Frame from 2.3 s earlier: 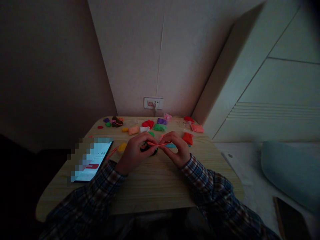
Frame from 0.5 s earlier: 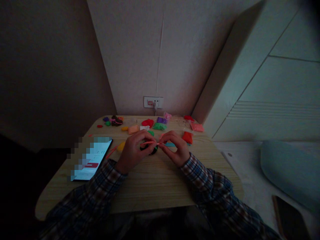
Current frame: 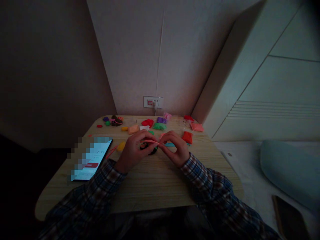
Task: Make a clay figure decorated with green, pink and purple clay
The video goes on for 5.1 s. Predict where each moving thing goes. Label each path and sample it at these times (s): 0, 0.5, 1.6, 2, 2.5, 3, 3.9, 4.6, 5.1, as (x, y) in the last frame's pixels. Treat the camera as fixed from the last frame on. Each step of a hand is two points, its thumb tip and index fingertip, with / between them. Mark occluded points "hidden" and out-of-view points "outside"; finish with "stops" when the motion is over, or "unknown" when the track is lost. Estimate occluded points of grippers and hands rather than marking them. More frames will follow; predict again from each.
thin pink clay strip: (154, 142) (153, 142) (146, 148) (148, 149) (156, 150) (158, 155) (158, 154) (158, 152) (157, 162)
left hand: (157, 144)/(156, 143) (158, 144)/(158, 141) (150, 137)/(148, 136) (153, 140)/(152, 137) (159, 152)/(157, 151) (161, 154)/(160, 155) (163, 155)/(161, 158) (162, 152)/(162, 156) (162, 151)/(165, 156)
right hand: (159, 145)/(160, 146) (159, 144)/(160, 146) (166, 137)/(162, 141) (166, 137)/(163, 140) (161, 145)/(159, 143) (160, 147)/(159, 146) stops

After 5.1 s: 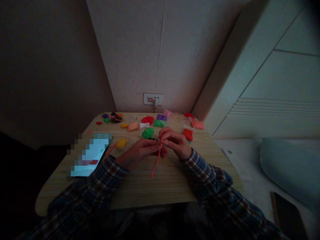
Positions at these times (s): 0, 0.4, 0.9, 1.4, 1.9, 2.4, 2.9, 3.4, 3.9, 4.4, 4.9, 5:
thin pink clay strip: (158, 157) (158, 156) (158, 149) (159, 149) (161, 145) (160, 147) (160, 146) (162, 145) (163, 143) (164, 141) stops
right hand: (164, 143)/(160, 143) (164, 144)/(161, 144) (163, 143)/(160, 144) (162, 142)/(162, 144) (164, 139)/(163, 141) (166, 137)/(161, 138) (164, 139)/(162, 141) (166, 138)/(165, 141) (167, 136)/(165, 139) (169, 134)/(167, 137) stops

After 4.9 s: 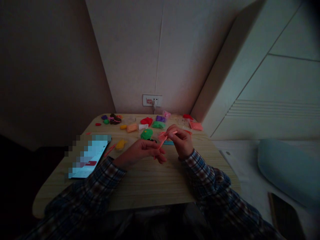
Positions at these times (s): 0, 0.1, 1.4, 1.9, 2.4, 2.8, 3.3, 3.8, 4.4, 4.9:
thin pink clay strip: (163, 142) (163, 141) (151, 152) (153, 156) (154, 157) (153, 157) (153, 157) (153, 156) stops
left hand: (162, 152)/(165, 154) (161, 150)/(164, 155) (152, 152)/(150, 152) (154, 150)/(152, 153) (153, 148)/(152, 150) (154, 148)/(150, 150) (152, 146)/(150, 151) (152, 146)/(148, 150) (152, 146)/(153, 147) (153, 148)/(151, 153)
right hand: (168, 134)/(167, 137) (168, 134)/(167, 137) (154, 155)/(153, 154) (152, 157)/(155, 157) (152, 159)/(155, 159) (152, 159)/(155, 159) (152, 159)/(155, 159) (152, 159)/(155, 159) (152, 159)/(155, 159) (153, 156)/(155, 157)

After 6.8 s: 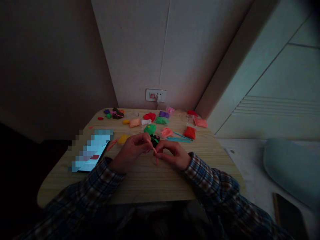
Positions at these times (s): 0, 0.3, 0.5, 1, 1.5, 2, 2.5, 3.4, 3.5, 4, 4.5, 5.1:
thin pink clay strip: (155, 151) (155, 151) (155, 151) (161, 142) (163, 145) (162, 145) (161, 147) (161, 148) (162, 147) (163, 145) (165, 143) (167, 142)
left hand: (155, 144)/(149, 149) (152, 142)/(149, 149) (152, 143)/(145, 150) (162, 155)/(160, 149) (163, 154)/(161, 154) (164, 156)/(163, 153) (165, 155)/(158, 156) (163, 153)/(160, 154) (163, 153)/(162, 153) (164, 151)/(161, 155) (163, 150)/(162, 155) (163, 149)/(161, 158)
right hand: (155, 156)/(156, 156) (155, 156)/(156, 156) (154, 156)/(155, 157) (161, 149)/(162, 149) (162, 148)/(162, 148) (161, 148)/(162, 152) (162, 148)/(162, 151) (163, 146)/(162, 147) stops

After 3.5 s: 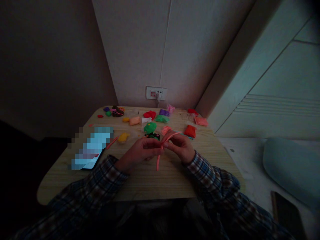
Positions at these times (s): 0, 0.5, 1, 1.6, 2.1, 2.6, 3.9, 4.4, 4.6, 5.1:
thin pink clay strip: (163, 145) (164, 143) (167, 141) (168, 140) (169, 140) (170, 138) stops
left hand: (165, 151)/(163, 151) (165, 149)/(163, 153) (165, 148)/(164, 153) (164, 147)/(162, 156) (164, 148)/(161, 148) (163, 147)/(157, 149) (161, 146)/(158, 144) (163, 148)/(159, 145) (159, 145)/(158, 148) (160, 145)/(158, 147)
right hand: (163, 144)/(163, 145) (164, 144)/(163, 147) (164, 145)/(163, 147) (165, 143)/(165, 145) (166, 142)/(166, 144) (168, 139)/(168, 141) (169, 135)/(169, 138) (169, 135)/(170, 138) (168, 136)/(169, 138) (167, 137)/(168, 139)

